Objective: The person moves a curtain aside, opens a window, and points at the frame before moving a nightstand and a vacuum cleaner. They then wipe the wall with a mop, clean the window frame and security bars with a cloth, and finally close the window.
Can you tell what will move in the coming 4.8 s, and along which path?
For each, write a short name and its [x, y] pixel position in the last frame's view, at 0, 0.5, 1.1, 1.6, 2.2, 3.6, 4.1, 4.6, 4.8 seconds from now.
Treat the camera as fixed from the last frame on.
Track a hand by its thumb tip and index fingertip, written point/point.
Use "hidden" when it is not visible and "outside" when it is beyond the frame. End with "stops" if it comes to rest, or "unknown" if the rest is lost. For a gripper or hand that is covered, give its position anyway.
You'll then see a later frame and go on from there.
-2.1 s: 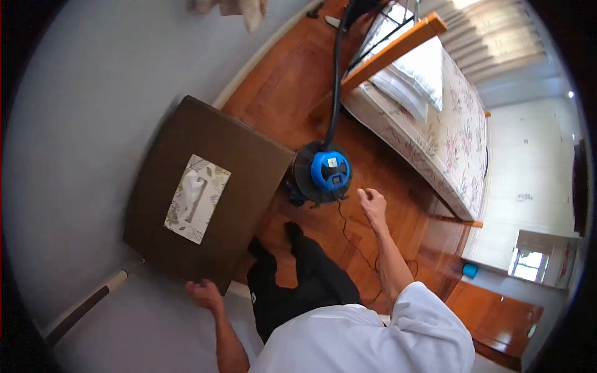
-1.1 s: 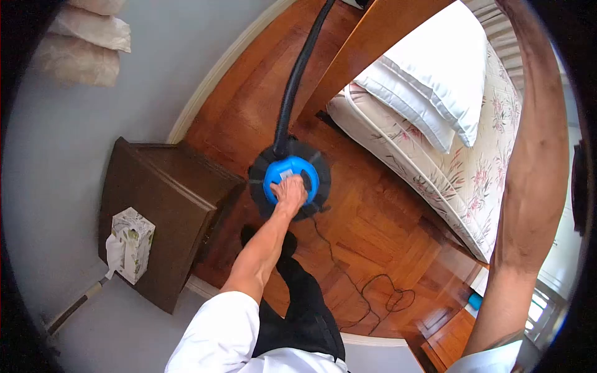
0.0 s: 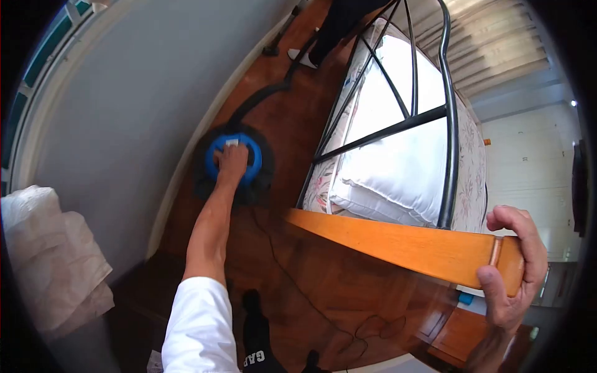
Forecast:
blue and black canister vacuum cleaner: [233, 162] [252, 137] stops
left hand: [242, 159]/[241, 154] [263, 295]/[258, 287] [328, 357]/[316, 355] unknown
right hand: [479, 269]/[501, 212] [495, 259]/[519, 218] [485, 353]/[548, 287] unknown

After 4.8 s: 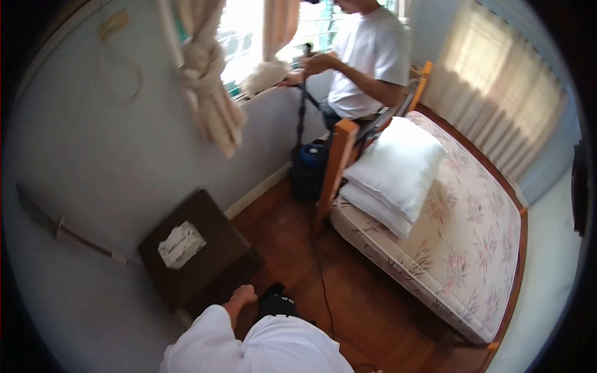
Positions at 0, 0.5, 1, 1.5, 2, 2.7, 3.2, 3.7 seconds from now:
left hand: [256, 292]/[253, 290] [247, 282]/[246, 281] [265, 251]/[261, 252] [323, 292]/[321, 290] [431, 315]/[427, 312] [478, 341]/[475, 341] [500, 345]/[499, 344] [524, 319]/[522, 318]
right hand: [383, 371]/[381, 371] [356, 340]/[353, 339] [321, 364]/[318, 362] outside outside outside unknown

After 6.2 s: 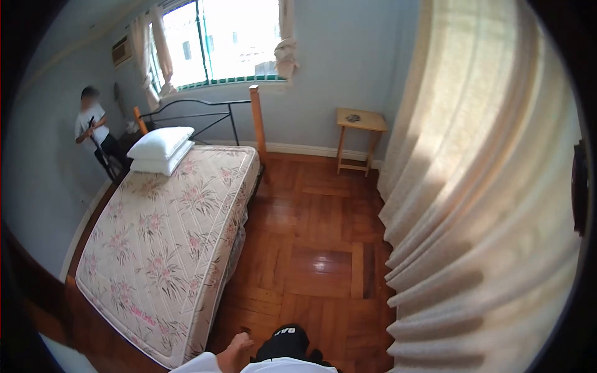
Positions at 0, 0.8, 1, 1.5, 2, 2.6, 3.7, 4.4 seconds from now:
gray cleaning cloth: [354, 118] [354, 118] [354, 118] [354, 120] [304, 104] [247, 91] [237, 84] [250, 84]
green-framed sliding window pane: [243, 37] [243, 37] [243, 37] [243, 37] [243, 37] [243, 37] [243, 37] [261, 34]

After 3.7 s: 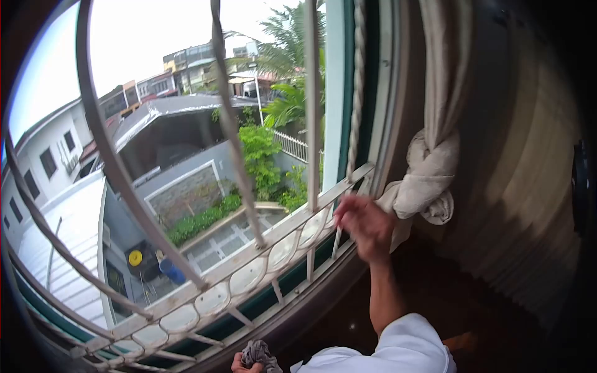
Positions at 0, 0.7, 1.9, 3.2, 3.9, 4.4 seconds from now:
gray cleaning cloth: [259, 356] [287, 324] [275, 336] [279, 341] [277, 351] [284, 348]
green-framed sliding window pane: [201, 140] [230, 108] [224, 152] [205, 218] [159, 257] [126, 290]
left hand: [258, 361]/[252, 352] [288, 335]/[280, 323] [277, 339]/[270, 330] [280, 343]/[273, 340] [277, 353]/[268, 352] [283, 349]/[274, 348]
right hand: [339, 219]/[336, 202] [367, 45]/[368, 41] [362, 37]/[366, 46] [333, 237]/[321, 228] [295, 290]/[272, 278] [294, 308]/[283, 299]

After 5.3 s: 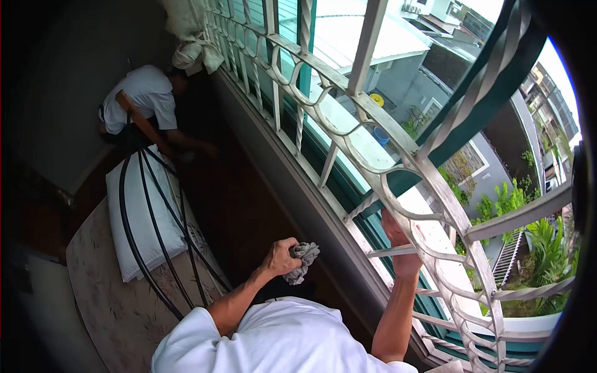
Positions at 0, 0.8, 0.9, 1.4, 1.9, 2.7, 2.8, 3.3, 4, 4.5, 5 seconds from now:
gray cleaning cloth: [300, 261] [274, 235] [272, 226] [239, 207] [241, 197] [267, 211] [283, 221] [369, 311] [391, 332] [387, 321] [378, 325]
green-framed sliding window pane: [382, 79] [318, 47] [318, 47] [330, 44] [276, 36] outside stops
left hand: [299, 258]/[298, 247] [273, 233]/[271, 224] [271, 223]/[270, 214] [239, 204]/[239, 196] [239, 194]/[238, 187] [266, 210]/[269, 203] [283, 221]/[286, 214] [376, 317]/[375, 304] [382, 313]/[380, 309] [360, 293]/[360, 288] [367, 321]/[382, 317]
right hand: [422, 233]/[401, 215] [365, 271]/[360, 261] [333, 236]/[336, 218] [356, 149]/[350, 144] [314, 109]/[334, 111] [348, 177]/[350, 162] [325, 202]/[339, 190] [385, 329]/[383, 325] [391, 339]/[404, 328] [404, 330]/[406, 321] [398, 320]/[396, 311]

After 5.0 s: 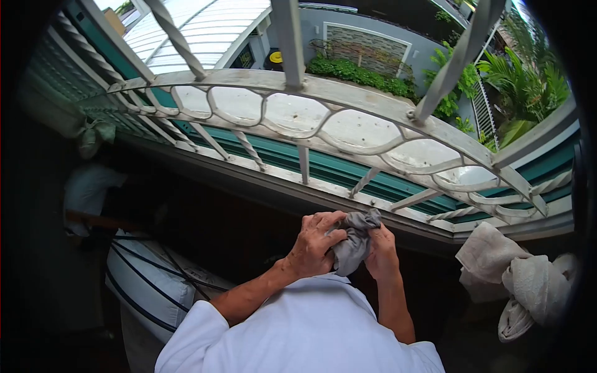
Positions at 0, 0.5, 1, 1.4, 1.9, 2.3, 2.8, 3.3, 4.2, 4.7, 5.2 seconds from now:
gray cleaning cloth: [353, 241] [308, 224] [386, 166] [382, 81] [376, 105] [420, 128] [422, 90] [424, 83] [431, 90] [391, 109] [415, 95]
left hand: [337, 243]/[344, 231] [303, 208]/[306, 207] [359, 173]/[350, 154] [329, 112]/[331, 104] [357, 89]/[368, 86] [430, 109]/[438, 111] [423, 88]/[429, 73] [360, 36]/[380, 45] [386, 48]/[388, 61] [337, 56]/[346, 61] [350, 46]/[336, 53]
right hand: [371, 223]/[362, 215] [378, 219]/[370, 222] [398, 159]/[395, 150] [432, 71]/[430, 66] [380, 168]/[380, 165] [439, 168]/[437, 152] [436, 87]/[430, 83] [480, 77]/[470, 89] [479, 68]/[458, 65] [446, 95]/[425, 96] [456, 71]/[463, 77]

